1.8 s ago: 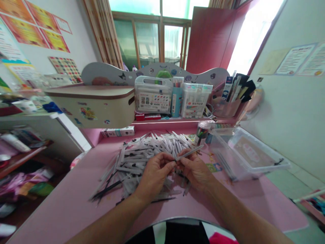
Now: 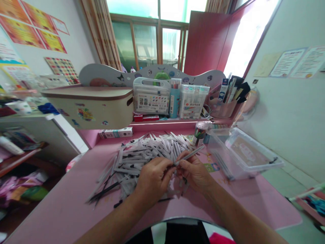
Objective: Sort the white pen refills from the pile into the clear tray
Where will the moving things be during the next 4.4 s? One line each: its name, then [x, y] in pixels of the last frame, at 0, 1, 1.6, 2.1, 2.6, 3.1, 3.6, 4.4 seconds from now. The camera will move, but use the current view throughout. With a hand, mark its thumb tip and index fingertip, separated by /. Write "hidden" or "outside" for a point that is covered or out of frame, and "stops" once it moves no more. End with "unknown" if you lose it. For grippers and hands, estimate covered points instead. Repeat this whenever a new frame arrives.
translucent white pen: [189, 156] [161, 156] [159, 157] [155, 154] [155, 148] [167, 158] [177, 165] [177, 165]
left hand: [173, 167]/[173, 171] [166, 155]/[166, 155] [170, 159]/[170, 157] [161, 154]/[162, 154] [157, 151]/[163, 153] [171, 161]/[175, 157] [177, 171]/[184, 168] [175, 171]/[184, 165]
right hand: [180, 162]/[180, 161] [177, 162]/[179, 161] [179, 157]/[181, 170] [179, 166]/[178, 170] [180, 185]/[181, 188] [187, 157]/[186, 149] [186, 152]/[185, 153] [180, 155]/[180, 161]

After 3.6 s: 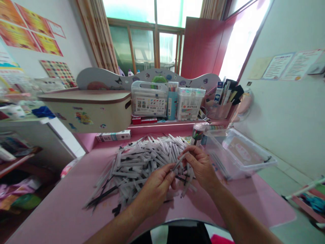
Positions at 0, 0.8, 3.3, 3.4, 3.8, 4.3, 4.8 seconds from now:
left hand: [176, 172]/[182, 170] [173, 172]/[182, 167] [126, 165]/[128, 159] [126, 165]/[127, 159] [128, 165]/[130, 160] [126, 165]/[130, 160] [141, 178]/[144, 164]
right hand: [184, 154]/[183, 154] [179, 157]/[179, 162] [226, 133]/[221, 129] [226, 133]/[221, 129] [195, 169]/[191, 173] [192, 172]/[187, 175] [156, 168]/[159, 162]

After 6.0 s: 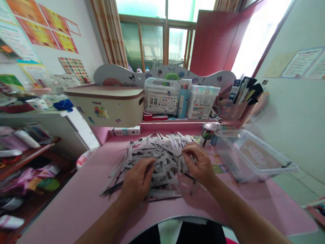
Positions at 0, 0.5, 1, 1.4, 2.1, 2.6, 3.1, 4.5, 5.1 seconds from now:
translucent white pen: [156, 161] [158, 160] [160, 161] [159, 159] [128, 148] [161, 166] [172, 170] [179, 163] [172, 159]
thin black pen refill: [182, 155] [183, 147] [174, 153] hidden hidden hidden hidden hidden hidden
left hand: [152, 167]/[156, 162] [152, 166]/[156, 161] [153, 166]/[157, 162] [151, 167]/[156, 161] [137, 156]/[124, 138] [155, 169]/[150, 147] [148, 168]/[150, 152] [153, 164]/[154, 160] [166, 153]/[166, 149]
right hand: [185, 154]/[182, 154] [200, 140]/[202, 139] [187, 146]/[193, 143] [174, 167]/[166, 154] [175, 164]/[168, 158] [168, 174]/[163, 164] [177, 159]/[174, 162] [178, 156]/[174, 157] [175, 165]/[170, 161]

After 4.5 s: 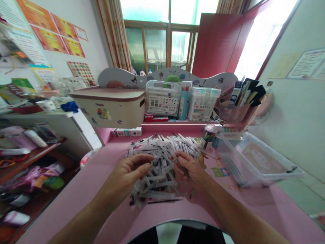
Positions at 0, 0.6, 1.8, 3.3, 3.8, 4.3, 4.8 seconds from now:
translucent white pen: [179, 165] [171, 161] [168, 165] [165, 162] [166, 160] stops
left hand: [152, 166]/[153, 161] [165, 155]/[165, 151] [159, 162]/[164, 162] [161, 157]/[159, 164] stops
right hand: [177, 158]/[174, 159] [174, 168]/[170, 163] [174, 168]/[170, 169] [173, 168]/[169, 166] [174, 165]/[169, 163] stops

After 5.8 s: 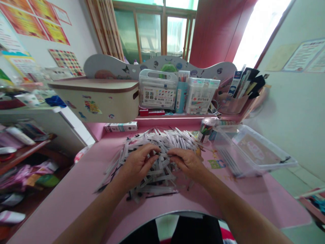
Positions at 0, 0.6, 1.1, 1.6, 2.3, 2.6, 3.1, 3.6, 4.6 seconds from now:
translucent white pen: [164, 154] [161, 151] [161, 149] [149, 135] [156, 140] [161, 141] [162, 144] [163, 147] [228, 126]
left hand: [157, 157]/[161, 153] [152, 149]/[150, 159] [152, 151]/[155, 150] [139, 141]/[141, 140] [142, 144]/[147, 141] [143, 145]/[148, 143] [149, 147]/[153, 145] [152, 150]/[157, 150] [144, 148]/[143, 133]
right hand: [171, 159]/[164, 157] [169, 152]/[164, 152] [165, 148]/[161, 143] [161, 160]/[165, 158] [177, 143]/[177, 142] [179, 140]/[179, 139] [176, 143]/[175, 142] [173, 143]/[173, 147] [237, 127]/[232, 127]

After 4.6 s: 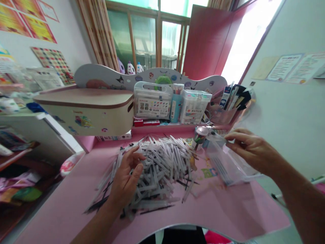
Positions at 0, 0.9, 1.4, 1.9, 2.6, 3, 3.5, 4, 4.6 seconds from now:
left hand: [139, 163]/[138, 147] [141, 160]/[144, 159] [141, 160]/[144, 159] [135, 165]/[138, 164] [136, 173]/[141, 171] [141, 168]/[146, 164] [142, 168]/[148, 163] [132, 156]/[137, 153] [143, 163]/[146, 153]
right hand: [227, 143]/[223, 141] [229, 158]/[226, 156] unknown

